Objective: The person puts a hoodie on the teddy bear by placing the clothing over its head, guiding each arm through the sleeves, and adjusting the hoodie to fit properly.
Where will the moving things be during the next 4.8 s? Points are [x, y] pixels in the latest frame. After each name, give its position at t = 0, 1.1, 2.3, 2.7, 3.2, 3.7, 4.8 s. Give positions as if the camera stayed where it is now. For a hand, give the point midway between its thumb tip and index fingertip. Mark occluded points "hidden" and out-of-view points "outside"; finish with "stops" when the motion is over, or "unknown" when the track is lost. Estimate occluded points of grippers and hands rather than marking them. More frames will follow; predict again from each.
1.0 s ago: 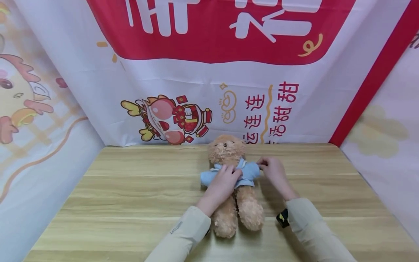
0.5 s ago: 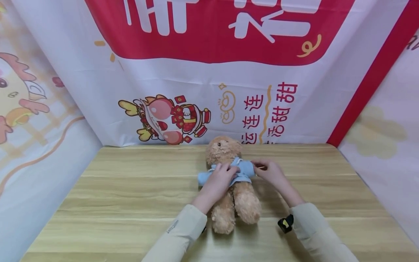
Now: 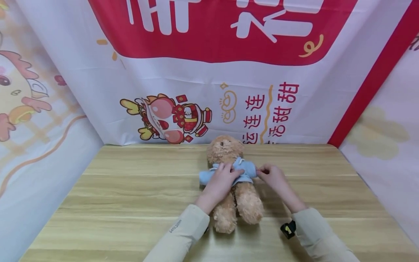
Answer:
tan teddy bear: [232, 184] [233, 184] [232, 182] [237, 182] stops
light blue toy hoodie: [233, 172] [234, 172] [224, 175] [227, 175] [230, 174] stops
left hand: [238, 173] [239, 175] [211, 160] [201, 168] [207, 168] [209, 171] [208, 168]
right hand: [254, 172] [256, 165] [226, 166] [230, 170] [232, 171] [224, 175] [229, 176]

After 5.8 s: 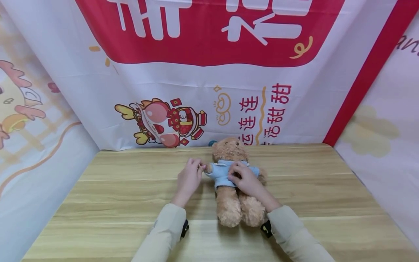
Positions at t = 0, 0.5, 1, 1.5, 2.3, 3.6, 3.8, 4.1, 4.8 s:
right hand: [224, 177] [224, 176] [222, 178] [223, 180] [237, 161] [247, 164] [249, 166] [253, 166] [248, 170]

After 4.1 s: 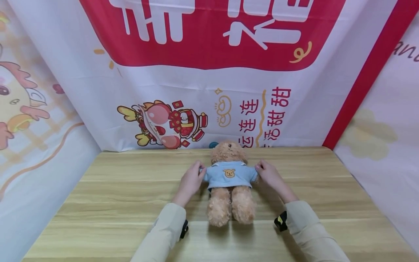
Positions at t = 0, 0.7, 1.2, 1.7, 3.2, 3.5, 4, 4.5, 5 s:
left hand: [203, 169] [203, 174] [204, 176] [205, 177] [202, 174] stops
right hand: [253, 167] [248, 171] [250, 166] [249, 168] [250, 171] [246, 169] [249, 170] [249, 173] [243, 171]

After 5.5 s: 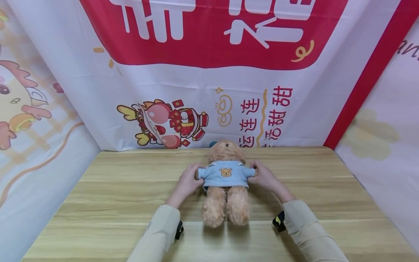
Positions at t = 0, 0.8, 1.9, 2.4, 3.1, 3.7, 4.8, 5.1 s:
left hand: [201, 173] [202, 174] [207, 167] [233, 180] stops
right hand: [246, 174] [248, 165] [241, 167] [242, 171] [247, 173] [246, 172] [252, 174] [247, 178]

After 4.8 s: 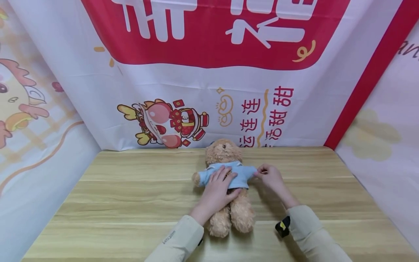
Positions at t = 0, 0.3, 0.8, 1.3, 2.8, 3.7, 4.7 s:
left hand: [236, 181] [235, 180] [236, 180] [236, 181] [198, 171] stops
right hand: [253, 174] [247, 178] [249, 178] [245, 169] [245, 171] [245, 165] [247, 164]

